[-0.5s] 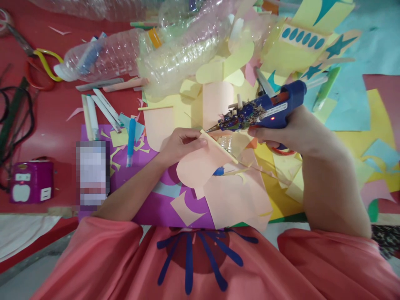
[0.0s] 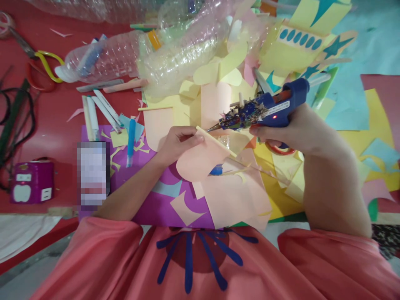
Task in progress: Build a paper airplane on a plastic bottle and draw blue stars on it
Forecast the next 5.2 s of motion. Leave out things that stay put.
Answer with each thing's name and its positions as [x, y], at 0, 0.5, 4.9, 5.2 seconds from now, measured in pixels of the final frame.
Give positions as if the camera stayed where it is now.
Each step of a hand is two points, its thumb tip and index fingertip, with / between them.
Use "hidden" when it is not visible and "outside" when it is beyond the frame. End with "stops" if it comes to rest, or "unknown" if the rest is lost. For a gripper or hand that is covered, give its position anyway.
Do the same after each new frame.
blue hot glue gun: [265, 110] [266, 110] [366, 167] [371, 165]
peach paper wing: [200, 157] [200, 156] [166, 118] [157, 115]
left hand: [209, 138]/[197, 147] [210, 137]/[196, 148] [160, 101]/[160, 104] [159, 97]/[163, 100]

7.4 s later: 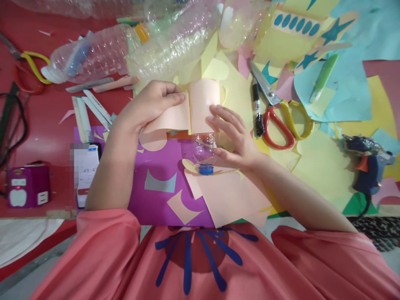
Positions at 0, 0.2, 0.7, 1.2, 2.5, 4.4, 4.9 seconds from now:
peach paper wing: [168, 115] [168, 115] [168, 114] [170, 115] [168, 119] [161, 109] [164, 117]
left hand: [183, 99]/[180, 106] [184, 98]/[182, 106] [186, 96]/[181, 105] [168, 87]/[173, 109] [201, 146]/[210, 122] [177, 125]/[166, 102] [147, 106]/[135, 101]
right hand: [213, 154]/[201, 121] [214, 154]/[202, 120] [214, 153]/[202, 120] [213, 153]/[203, 121] [219, 150]/[208, 125] [217, 145]/[209, 119] [218, 144]/[210, 119]

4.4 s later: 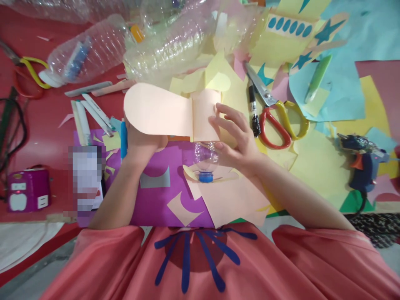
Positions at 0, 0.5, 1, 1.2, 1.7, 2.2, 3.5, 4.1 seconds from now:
blue hot glue gun: [364, 157] [364, 157] [364, 157] [364, 157] [364, 157] [364, 157] [391, 104] [253, 108]
peach paper wing: [159, 112] [163, 119] stops
peach paper wing: hidden hidden [127, 100] [197, 140] [214, 134] [201, 163] [197, 164] [196, 165]
left hand: [176, 127]/[164, 105] [145, 108]/[133, 104] [152, 133]/[176, 136] [199, 144]/[215, 148] [206, 136]/[202, 112] [200, 145]/[194, 155] [196, 145]/[177, 158] [197, 143]/[177, 157]
right hand: [215, 147]/[207, 121] [215, 146]/[208, 121] [220, 141]/[211, 131] [219, 149]/[208, 141] [234, 132]/[230, 143] [254, 144]/[254, 145] [353, 132]/[339, 139] [242, 132]/[245, 133]

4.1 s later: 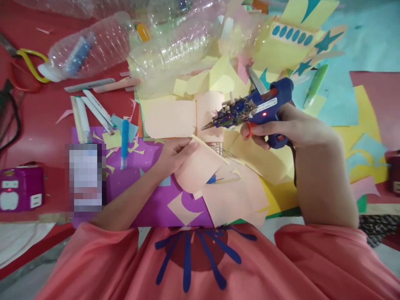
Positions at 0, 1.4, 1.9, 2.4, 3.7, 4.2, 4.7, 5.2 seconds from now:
blue hot glue gun: [258, 110] [247, 115] [249, 115] [253, 113] [268, 108] [277, 107] [284, 108] [288, 109]
peach paper wing: [198, 165] [199, 167] [198, 165] [196, 162] [194, 154] stops
left hand: [201, 143]/[180, 156] [199, 146]/[182, 158] [201, 143]/[179, 158] [198, 140]/[178, 156] [183, 134]/[172, 150] stops
right hand: [246, 133]/[249, 134] [239, 138]/[249, 140] [241, 138]/[251, 140] [243, 137]/[252, 137] [254, 136]/[268, 137] [257, 136]/[278, 139] [261, 137]/[291, 141] [265, 139]/[295, 144]

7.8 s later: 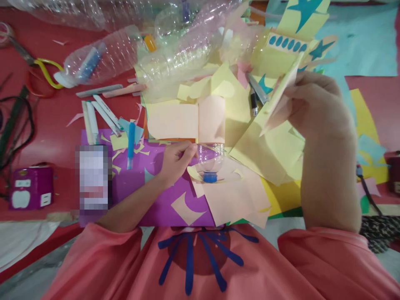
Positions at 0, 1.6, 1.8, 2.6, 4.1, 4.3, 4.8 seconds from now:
peach paper wing: hidden hidden hidden [256, 126] [263, 119] stops
left hand: [198, 145]/[195, 162] [215, 170]/[218, 142] [215, 169]/[218, 143] [215, 169]/[217, 143] [214, 169]/[213, 151] [195, 153]/[188, 166] [204, 158]/[199, 132]

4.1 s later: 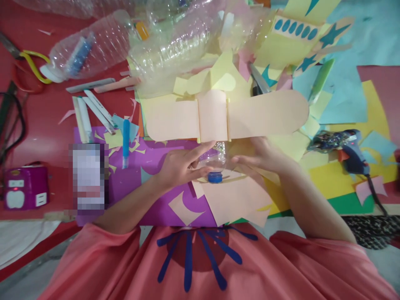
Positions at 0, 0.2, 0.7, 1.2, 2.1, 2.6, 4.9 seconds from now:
peach paper wing: [172, 120] [172, 120] [172, 120] [172, 120] [169, 121] [167, 122] [181, 146]
peach paper wing: [267, 114] [267, 114] [267, 114] [267, 114] [261, 118] [266, 114] [212, 54]
plastic bottle wrapped in peach paper: [213, 127] [212, 127] [212, 126] [211, 126] [212, 129] [211, 128] [204, 107]
left hand: [211, 169]/[211, 150] [192, 152]/[184, 166] [201, 157]/[196, 129] [205, 162]/[197, 131] [211, 165]/[207, 130] [208, 162]/[199, 124] [180, 135]/[188, 134]
right hand: [225, 159]/[222, 136] [225, 159]/[216, 129] [225, 158]/[217, 131] [223, 160]/[213, 137] [224, 161]/[213, 137] [223, 160]/[215, 138] [232, 119]/[222, 106]

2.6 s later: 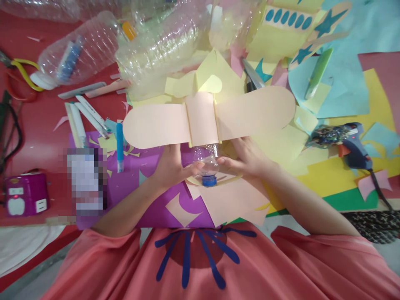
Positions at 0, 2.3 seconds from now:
peach paper wing: [157, 125] [174, 149]
peach paper wing: [256, 113] [196, 54]
plastic bottle wrapped in peach paper: [203, 129] [195, 107]
left hand: [201, 164]/[191, 125] [172, 137]/[181, 135]
right hand: [216, 162]/[210, 138] [224, 118]/[215, 105]

